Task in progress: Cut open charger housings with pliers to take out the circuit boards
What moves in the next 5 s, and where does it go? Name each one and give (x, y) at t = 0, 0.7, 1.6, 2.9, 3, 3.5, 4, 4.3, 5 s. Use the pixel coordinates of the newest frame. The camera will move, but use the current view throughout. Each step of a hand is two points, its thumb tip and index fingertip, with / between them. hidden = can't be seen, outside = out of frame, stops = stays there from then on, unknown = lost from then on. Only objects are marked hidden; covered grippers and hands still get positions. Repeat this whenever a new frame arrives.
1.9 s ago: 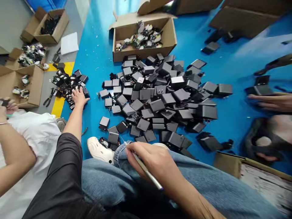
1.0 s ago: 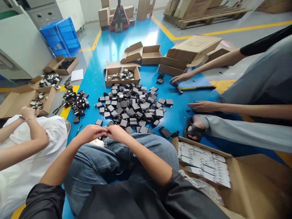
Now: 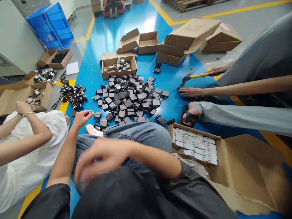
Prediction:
silver craft knife: hidden (111, 108) (115, 107) (117, 114) (119, 114) (118, 116) (120, 117) (119, 120) (117, 121)
black charger housing with loose lid: hidden (104, 124) (93, 111) (96, 112) (97, 112) (100, 115) (104, 119) stops
left hand: (94, 113)/(94, 113) (108, 126)/(108, 121) (97, 111)/(91, 109) (105, 114)/(96, 109) (106, 114)/(96, 109) (108, 117)/(100, 110) (110, 123)/(105, 113) (110, 125)/(106, 114) (108, 126)/(106, 115)
right hand: (84, 153)/(83, 144) (110, 108)/(110, 109) (110, 107)/(107, 106) (110, 112)/(107, 108) (110, 113)/(108, 109) (110, 115)/(107, 113) (112, 116)/(111, 115) (110, 117)/(109, 117) (109, 118)/(109, 119)

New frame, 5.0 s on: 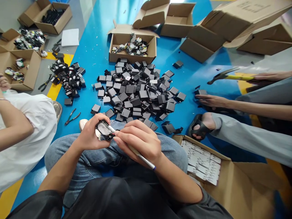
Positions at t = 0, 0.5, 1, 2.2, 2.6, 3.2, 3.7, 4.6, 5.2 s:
silver craft knife: (130, 147) (130, 148) (130, 147) (134, 140) (134, 138) (135, 116) (134, 126) (126, 150) (123, 153)
black charger housing with loose lid: (104, 130) (104, 131) (105, 132) (109, 132) (111, 132) (103, 120) (100, 117) (104, 124) (105, 125)
left hand: (109, 138)/(109, 123) (110, 137)/(109, 125) (109, 136)/(111, 126) (110, 131)/(114, 126) (109, 131)/(116, 127) (110, 124)/(106, 112) (106, 121)/(103, 103) (113, 127)/(105, 112) (110, 124)/(106, 114)
right hand: (115, 137)/(116, 139) (114, 137)/(116, 141) (113, 136)/(117, 141) (119, 129)/(126, 139) (120, 129)/(126, 137) (128, 111)/(120, 104) (126, 123)/(118, 116) (112, 136)/(109, 134) (110, 137)/(108, 137)

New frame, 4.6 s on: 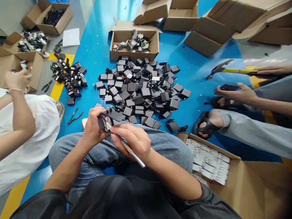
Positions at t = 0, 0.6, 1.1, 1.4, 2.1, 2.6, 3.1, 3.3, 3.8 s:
silver craft knife: (128, 148) (125, 151) (128, 148) (132, 145) (152, 119) (145, 138) (141, 140) (139, 140) (137, 138)
black charger housing with loose lid: (105, 123) (106, 124) (107, 123) (111, 126) (105, 119) (102, 120) (102, 119) (103, 120) (106, 119)
left hand: (114, 126)/(106, 111) (112, 123)/(107, 113) (110, 123)/(110, 115) (114, 126)/(114, 117) (114, 127)/(107, 106) (113, 125)/(111, 106) (113, 124)/(110, 108) (114, 125)/(112, 109) (115, 126)/(114, 110)
right hand: (113, 134)/(110, 132) (111, 136)/(109, 136) (113, 133)/(114, 137) (117, 132)/(116, 135) (144, 110)/(137, 103) (126, 130)/(122, 121) (125, 127)/(123, 127) (125, 127)/(122, 129) (126, 125)/(124, 127)

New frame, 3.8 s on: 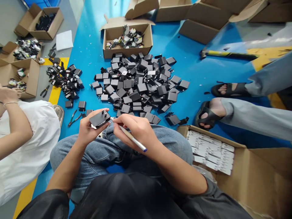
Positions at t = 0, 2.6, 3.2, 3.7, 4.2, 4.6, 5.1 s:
silver craft knife: (128, 135) hidden hidden (111, 111) stops
black charger housing with loose lid: (100, 119) (61, 115) (86, 125) (88, 126) (86, 129) (80, 148) (78, 160)
green-handled cutting pliers: (74, 119) hidden (81, 122) (87, 123) (95, 126) (85, 151) (83, 161)
left hand: (109, 125)/(107, 110) (69, 118)/(65, 108) (93, 133)/(94, 120) (95, 131)/(95, 121) (94, 135)/(96, 122) (89, 156)/(87, 145) (86, 168)/(79, 162)

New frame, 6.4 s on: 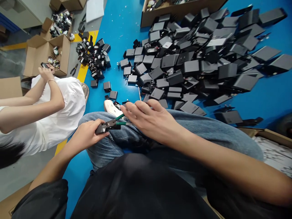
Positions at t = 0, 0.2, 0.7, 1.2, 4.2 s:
black charger housing with loose lid: (102, 128) (101, 131) (101, 132) (90, 136) hidden
green-handled cutting pliers: (115, 121) (115, 123) (114, 124) (119, 108) (114, 129)
left hand: (109, 134)/(104, 127) (110, 136)/(105, 130) (110, 137)/(105, 130) (98, 140)/(96, 133) unknown
right hand: (135, 115)/(122, 108) (135, 117)/(121, 111) (130, 117)/(125, 115) (133, 110)/(123, 101) (121, 130)/(122, 122)

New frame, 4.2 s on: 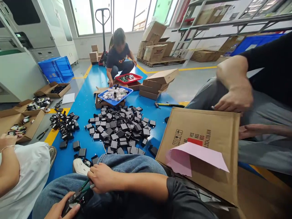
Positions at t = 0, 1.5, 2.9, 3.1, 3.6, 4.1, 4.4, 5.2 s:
black charger housing with loose lid: hidden (73, 199) outside outside outside outside (84, 192) (57, 205)
green-handled cutting pliers: (83, 189) (85, 186) (85, 202) (84, 211) (91, 214) (99, 198) (96, 182) (106, 153)
right hand: (90, 187)/(91, 177) (93, 178)/(93, 174) (89, 190)/(94, 186) (89, 195)/(94, 191) (97, 198)/(102, 197) (104, 186)/(107, 185) (106, 173)/(98, 171) (110, 155)/(107, 150)

